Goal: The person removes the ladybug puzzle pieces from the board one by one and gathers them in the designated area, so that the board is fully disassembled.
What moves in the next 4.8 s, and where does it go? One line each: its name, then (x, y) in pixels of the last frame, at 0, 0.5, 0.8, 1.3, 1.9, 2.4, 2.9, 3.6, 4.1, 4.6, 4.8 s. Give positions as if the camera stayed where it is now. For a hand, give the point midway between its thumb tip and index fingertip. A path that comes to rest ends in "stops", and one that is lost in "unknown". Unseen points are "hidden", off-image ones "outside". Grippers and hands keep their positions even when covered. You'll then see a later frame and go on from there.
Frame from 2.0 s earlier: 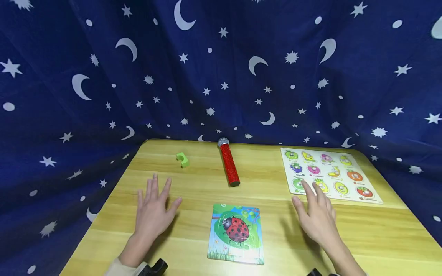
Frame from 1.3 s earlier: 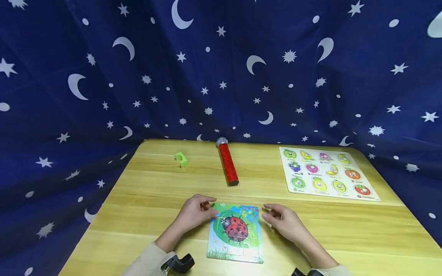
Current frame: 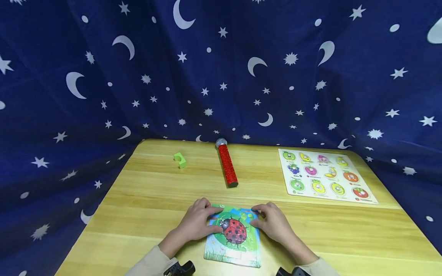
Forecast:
ladybug puzzle board: (233, 234) (228, 229) stops
blue and green corner puzzle piece: (248, 216) (248, 216) (248, 216) (248, 216) (248, 216) (248, 216) (241, 208) stops
right hand: (257, 220) (250, 215) stops

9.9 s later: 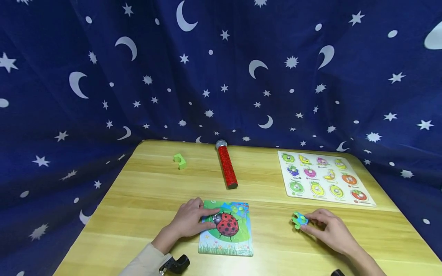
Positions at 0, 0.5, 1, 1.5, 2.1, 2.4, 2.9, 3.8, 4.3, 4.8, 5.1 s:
right hand: (310, 226) (306, 222) (310, 218) (311, 218) (311, 218) (312, 219) (312, 219) (305, 214) (246, 216) (227, 215) (227, 215)

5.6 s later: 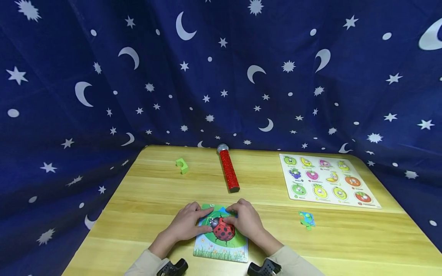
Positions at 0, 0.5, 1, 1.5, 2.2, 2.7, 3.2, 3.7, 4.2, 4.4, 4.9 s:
blue, green and red edge puzzle piece: (224, 213) (225, 213) (225, 212) (225, 212) (224, 212) (224, 212) (225, 213) (279, 211) (287, 218) stops
right hand: (230, 218) (231, 218) (232, 218) (232, 218) (233, 217) (236, 216) (237, 217) (294, 218) (304, 224) stops

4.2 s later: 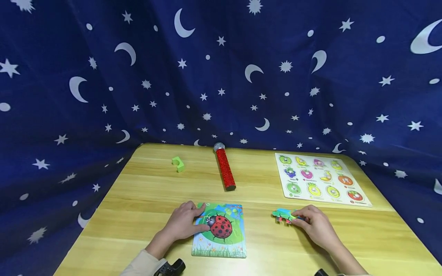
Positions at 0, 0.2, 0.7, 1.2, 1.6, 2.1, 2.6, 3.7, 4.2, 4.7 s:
right hand: (299, 222) (296, 221) (296, 221) (295, 222) (295, 222) (293, 219) (237, 219) (214, 221) stops

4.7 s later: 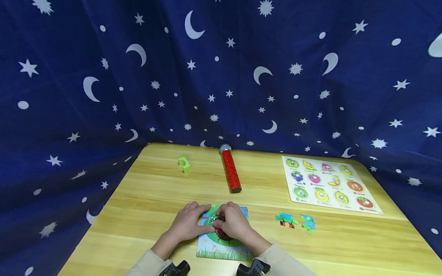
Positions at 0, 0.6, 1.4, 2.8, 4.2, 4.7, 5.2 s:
ladybug puzzle board: (224, 231) (225, 231) (224, 231) (212, 229) stops
green corner puzzle piece: (213, 211) (214, 212) (215, 212) (263, 214) (261, 215) stops
left hand: (217, 221) (217, 220) (217, 219) (205, 218) stops
right hand: (219, 225) (220, 224) (224, 221) (274, 224) (271, 223) stops

